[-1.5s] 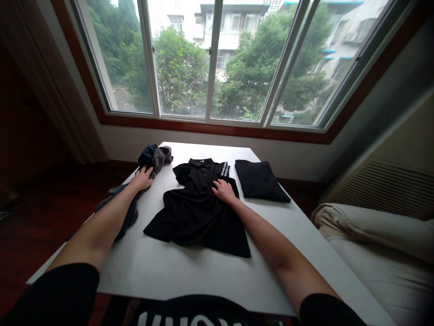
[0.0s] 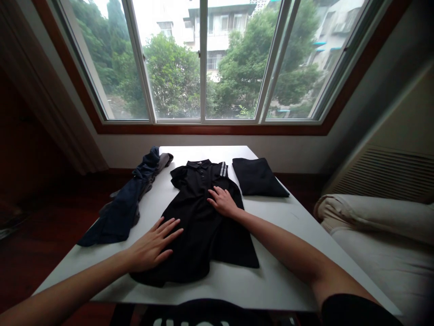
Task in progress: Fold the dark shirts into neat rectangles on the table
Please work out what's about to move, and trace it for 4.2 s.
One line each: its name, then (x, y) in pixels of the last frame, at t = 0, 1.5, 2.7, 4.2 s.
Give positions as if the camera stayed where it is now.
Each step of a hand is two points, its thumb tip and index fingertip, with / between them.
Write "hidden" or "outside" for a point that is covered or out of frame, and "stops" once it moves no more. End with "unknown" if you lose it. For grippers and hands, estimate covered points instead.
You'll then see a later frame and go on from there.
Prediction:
left hand: (171, 252)/(184, 231) (186, 181)/(185, 179) (205, 187)/(201, 179) (196, 183)/(195, 181)
right hand: (208, 200)/(208, 191) (229, 174)/(231, 172) (243, 167)/(241, 166) (212, 184)/(212, 178)

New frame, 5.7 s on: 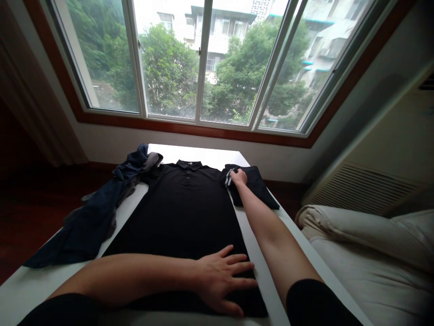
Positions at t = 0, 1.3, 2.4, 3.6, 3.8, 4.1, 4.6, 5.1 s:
left hand: (246, 322)/(263, 285) outside/(266, 292) (171, 176)/(169, 173) unknown
right hand: (233, 173)/(235, 173) (208, 180)/(209, 176) (207, 179)/(209, 175) (205, 184)/(207, 178) (206, 184)/(207, 178) (206, 184)/(208, 178) (209, 180)/(211, 175) (210, 179)/(212, 175)

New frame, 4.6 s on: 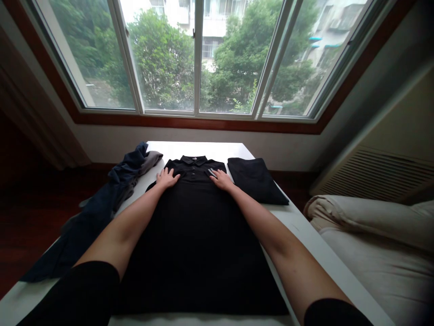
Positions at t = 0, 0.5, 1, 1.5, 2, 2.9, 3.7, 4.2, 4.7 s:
black polo shirt with striped sleeve: (193, 228) (193, 227) (196, 217) (193, 218) (191, 223) (190, 228) (190, 227) (175, 231) (174, 226)
left hand: (180, 174)/(173, 170) (171, 171)/(169, 167) (175, 167)/(170, 164) (173, 166)/(170, 162) (172, 171)/(170, 168) outside/(247, 296) (265, 323)/(264, 319) outside/(216, 320) outside/(198, 315)
right hand: (210, 177)/(212, 172) (212, 176)/(214, 172) (208, 173)/(211, 168) (214, 169)/(217, 166) (215, 170)/(215, 166) (218, 172)/(220, 164) (216, 165)/(214, 165) unknown

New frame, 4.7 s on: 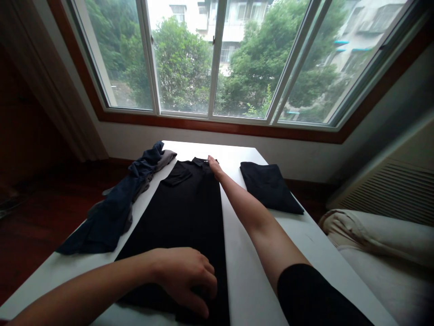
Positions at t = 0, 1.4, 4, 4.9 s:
black polo shirt with striped sleeve: (188, 221) (191, 220) (210, 214) (212, 214)
left hand: (205, 320)/(211, 303) (231, 301)/(248, 271) (204, 154)/(203, 156) (213, 170)/(212, 166)
right hand: (208, 158)/(206, 155) (203, 178)/(207, 171) (197, 256)/(187, 259) (208, 268)/(198, 263)

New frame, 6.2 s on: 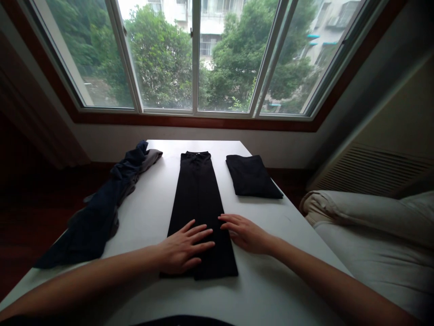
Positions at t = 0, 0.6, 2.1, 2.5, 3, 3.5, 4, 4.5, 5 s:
black polo shirt with striped sleeve: (197, 208) (196, 217) (201, 228) (199, 210) stops
left hand: (200, 266)/(217, 245) (160, 260)/(183, 244) unknown
right hand: (233, 239)/(221, 232) (231, 257)/(208, 247) (223, 187)/(225, 188) (212, 185)/(213, 179) (199, 197)/(200, 186) (204, 191)/(207, 181) (201, 194)/(201, 183) (207, 206)/(205, 194) (218, 226)/(214, 211)

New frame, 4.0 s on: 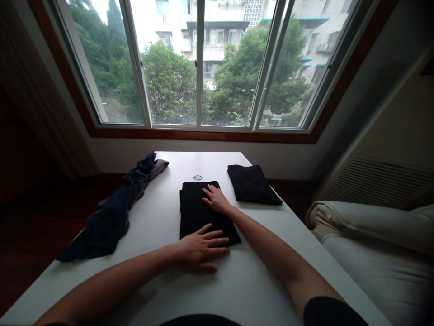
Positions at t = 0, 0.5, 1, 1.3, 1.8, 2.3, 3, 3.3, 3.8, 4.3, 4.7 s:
black polo shirt with striped sleeve: (204, 212) (204, 212) (203, 212) (205, 212) (204, 212) (203, 203) (201, 204) stops
left hand: (218, 274)/(232, 252) (218, 273)/(231, 255) (214, 243)/(220, 245) (206, 246)/(208, 236) (193, 240)/(196, 236) (187, 225)/(191, 205) (182, 209)/(186, 208) (184, 214)/(185, 210) (185, 216)/(185, 216) (185, 215)/(183, 219) (181, 222)/(181, 221)
right hand: (204, 198)/(204, 189) (210, 208)/(208, 198) (219, 227)/(216, 213) (220, 235)/(219, 230) (229, 240)/(220, 236) (221, 231)/(215, 219) (219, 233)/(212, 222) (226, 231)/(216, 226) (221, 223)/(219, 222) (220, 226)/(218, 229) (224, 236)/(219, 237)

